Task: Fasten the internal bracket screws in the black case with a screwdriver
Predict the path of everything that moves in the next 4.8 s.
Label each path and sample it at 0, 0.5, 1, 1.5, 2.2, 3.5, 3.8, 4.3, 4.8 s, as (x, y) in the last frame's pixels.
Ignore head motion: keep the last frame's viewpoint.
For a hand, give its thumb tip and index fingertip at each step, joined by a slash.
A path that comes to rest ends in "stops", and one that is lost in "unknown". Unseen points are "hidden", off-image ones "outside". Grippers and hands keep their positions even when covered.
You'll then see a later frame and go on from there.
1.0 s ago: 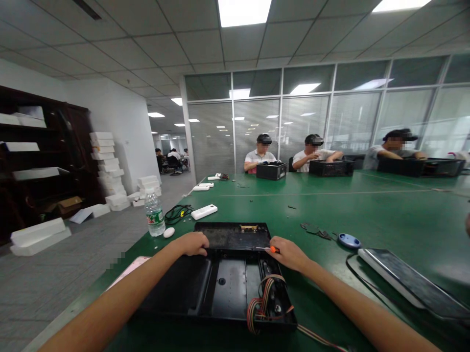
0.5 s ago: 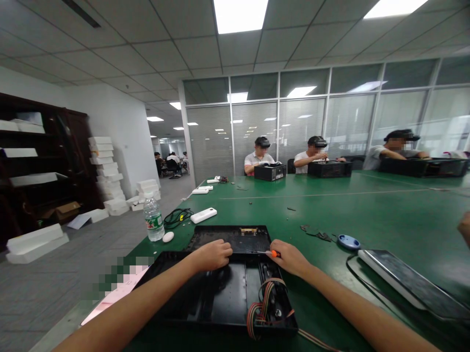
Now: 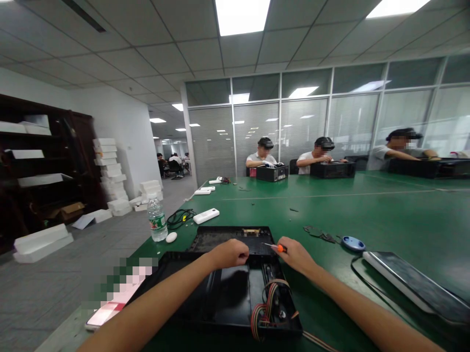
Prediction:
orange-handled screwdriver: (280, 248) (282, 249) (285, 248) (286, 243) (293, 246) (283, 244) (282, 246) stops
left hand: (243, 259)/(244, 261) (258, 260)/(259, 259) (268, 268)/(272, 269) (269, 267)/(273, 271) (269, 268)/(278, 257) (270, 266)/(274, 266) (270, 266)/(275, 266) (266, 268)/(273, 266) (267, 268)/(274, 266)
right hand: (275, 248)/(280, 253) (276, 249)/(285, 257) (279, 248)/(287, 255) (282, 246)/(287, 247) (299, 230)/(299, 234) (279, 230)/(288, 235) (280, 230)/(287, 232) (280, 239)/(284, 239) (283, 242)/(282, 233)

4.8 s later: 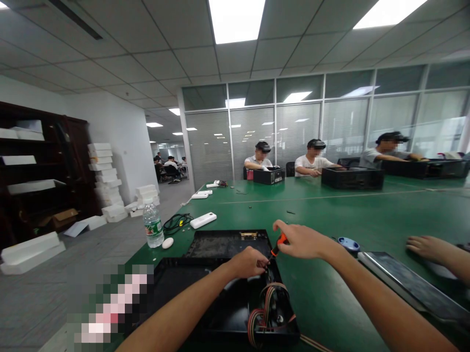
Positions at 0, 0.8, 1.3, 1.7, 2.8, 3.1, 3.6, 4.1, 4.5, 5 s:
orange-handled screwdriver: (275, 251) (292, 249) (284, 290) (277, 331) (272, 264) (271, 261) (268, 258) (271, 250) (270, 250) (277, 241)
black case with ribbon cables: (219, 301) (219, 301) (219, 300) (217, 297) (217, 251) (217, 249) stops
black cover with brass-colored bracket: (229, 243) (229, 243) (231, 243) (229, 239) (218, 312) (221, 314) (217, 301) stops
left hand: (262, 272)/(269, 269) (232, 279)/(234, 280) (234, 258)/(231, 258) (233, 256)/(231, 253) outside (227, 294)/(225, 275) (211, 266)/(211, 261) (226, 276)/(225, 277) (240, 283)/(245, 274) (256, 280)/(251, 281)
right hand: (276, 245)/(275, 236) (300, 265)/(295, 263) (272, 341)/(284, 342) (270, 323)/(279, 320) (266, 267)/(263, 265) (266, 265)/(265, 263) (265, 259)/(266, 255) (280, 255)/(279, 253) (274, 254)/(274, 254) (275, 247)/(275, 250)

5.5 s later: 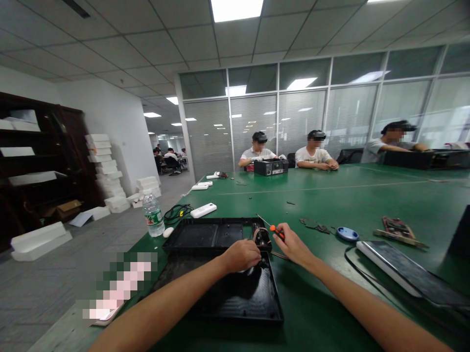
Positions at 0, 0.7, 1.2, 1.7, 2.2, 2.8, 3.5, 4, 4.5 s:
orange-handled screwdriver: (273, 229) (269, 230) (268, 233) (281, 242) (280, 242) (277, 243) (276, 242) (280, 243) (276, 240)
right hand: (277, 236)/(277, 233) (274, 238)/(273, 235) (277, 239)/(275, 232) (284, 225)/(285, 233) (281, 231)/(283, 236) (278, 231)/(284, 237) (284, 230)/(277, 230) (286, 230)/(291, 238) (283, 231)/(279, 230)

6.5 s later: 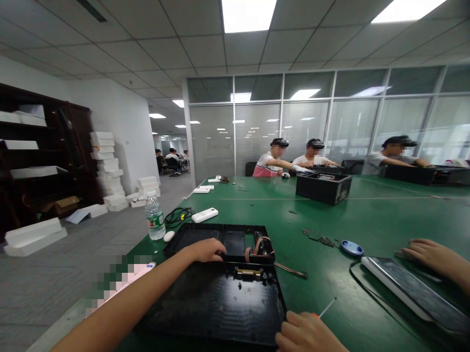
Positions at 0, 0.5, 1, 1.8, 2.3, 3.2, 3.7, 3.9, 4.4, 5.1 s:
orange-handled screwdriver: (322, 315) (314, 271) (313, 253) (286, 258) (286, 259) (292, 247) (290, 250) (289, 253) (291, 252) (308, 252)
black case with ribbon cables: (220, 242) (233, 252) (233, 299) (228, 297) (230, 297) (231, 301) stops
black cover with brass-colored bracket: (217, 302) (227, 284) (237, 241) (238, 246) stops
left hand: (222, 262)/(225, 258) (236, 275)/(237, 270) outside (220, 268)/(220, 259) (220, 269)/(221, 256) (253, 261)/(252, 261) (271, 268)/(274, 269) (273, 271)/(279, 269) (276, 275)/(280, 275) (281, 275)/(281, 276)
right hand: (274, 348)/(286, 349) (280, 287)/(280, 290) (289, 254)/(287, 254) (277, 260)/(275, 258) (276, 261)/(275, 258) (291, 252)/(285, 244) (290, 254)/(282, 241) (290, 257)/(282, 245) (289, 255)/(286, 252) (315, 236)/(310, 238)

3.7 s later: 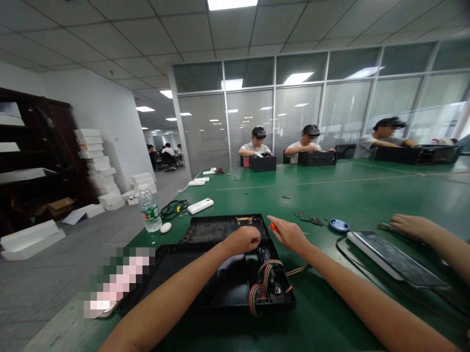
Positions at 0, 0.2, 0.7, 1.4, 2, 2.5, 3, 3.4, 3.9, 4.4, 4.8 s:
orange-handled screwdriver: (274, 227) (273, 230) (274, 228) (288, 226) (285, 231) (285, 232) (285, 230) (284, 229) (283, 230) stops
left hand: (256, 244)/(259, 245) (258, 247)/(264, 244) (261, 249)/(265, 250) (265, 250)/(266, 251) (262, 249)/(265, 252) (263, 248)/(267, 252) (264, 249)/(266, 250) (264, 249)/(267, 252) (264, 250)/(265, 253) (263, 251)/(264, 255) (261, 252)/(267, 237)
right hand: (274, 230)/(267, 219) (274, 233)/(267, 223) (272, 231)/(270, 229) (294, 211)/(291, 213) (289, 216)/(288, 218) (287, 217)/(286, 219) (287, 217)/(286, 218) (290, 215)/(288, 217) (286, 218)/(286, 219) stops

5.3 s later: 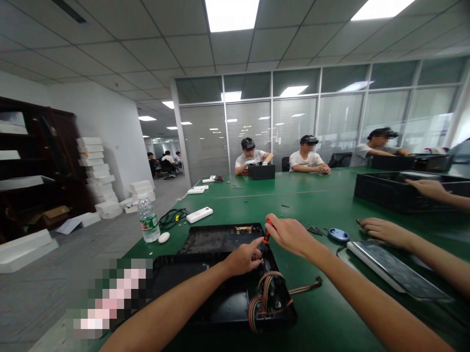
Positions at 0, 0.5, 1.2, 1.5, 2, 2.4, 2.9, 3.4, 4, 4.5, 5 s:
orange-handled screwdriver: (267, 239) (264, 245) (269, 241) (271, 239) (268, 242) (269, 243) (289, 257) (281, 280) (280, 295) (278, 307) hidden
black case with ribbon cables: (217, 290) (217, 290) (217, 290) (217, 290) (217, 290) (217, 290) (217, 290) (217, 290) (213, 299) (208, 277) (217, 233)
black cover with brass-colored bracket: (225, 239) (225, 239) (225, 239) (225, 239) (225, 239) (225, 239) (225, 239) (225, 238) (225, 240) (211, 226) (220, 264)
left hand: (259, 264)/(264, 240) (260, 264)/(267, 250) (262, 263)/(265, 259) (261, 263)/(265, 262) (261, 264)/(265, 259) (259, 264)/(266, 253) (224, 269)/(227, 268) (222, 251)/(220, 254) (221, 257)/(223, 255) (211, 242)/(212, 240) (202, 298)/(199, 299)
right hand: (267, 227)/(271, 227) (265, 242)/(264, 238) (274, 237)/(272, 234) (275, 236)/(274, 232) (267, 231)/(270, 228) (267, 236)/(276, 236) (300, 253)/(296, 250) (283, 283)/(282, 284) (277, 346)/(293, 344) (269, 305)/(279, 303) (263, 255)/(262, 256)

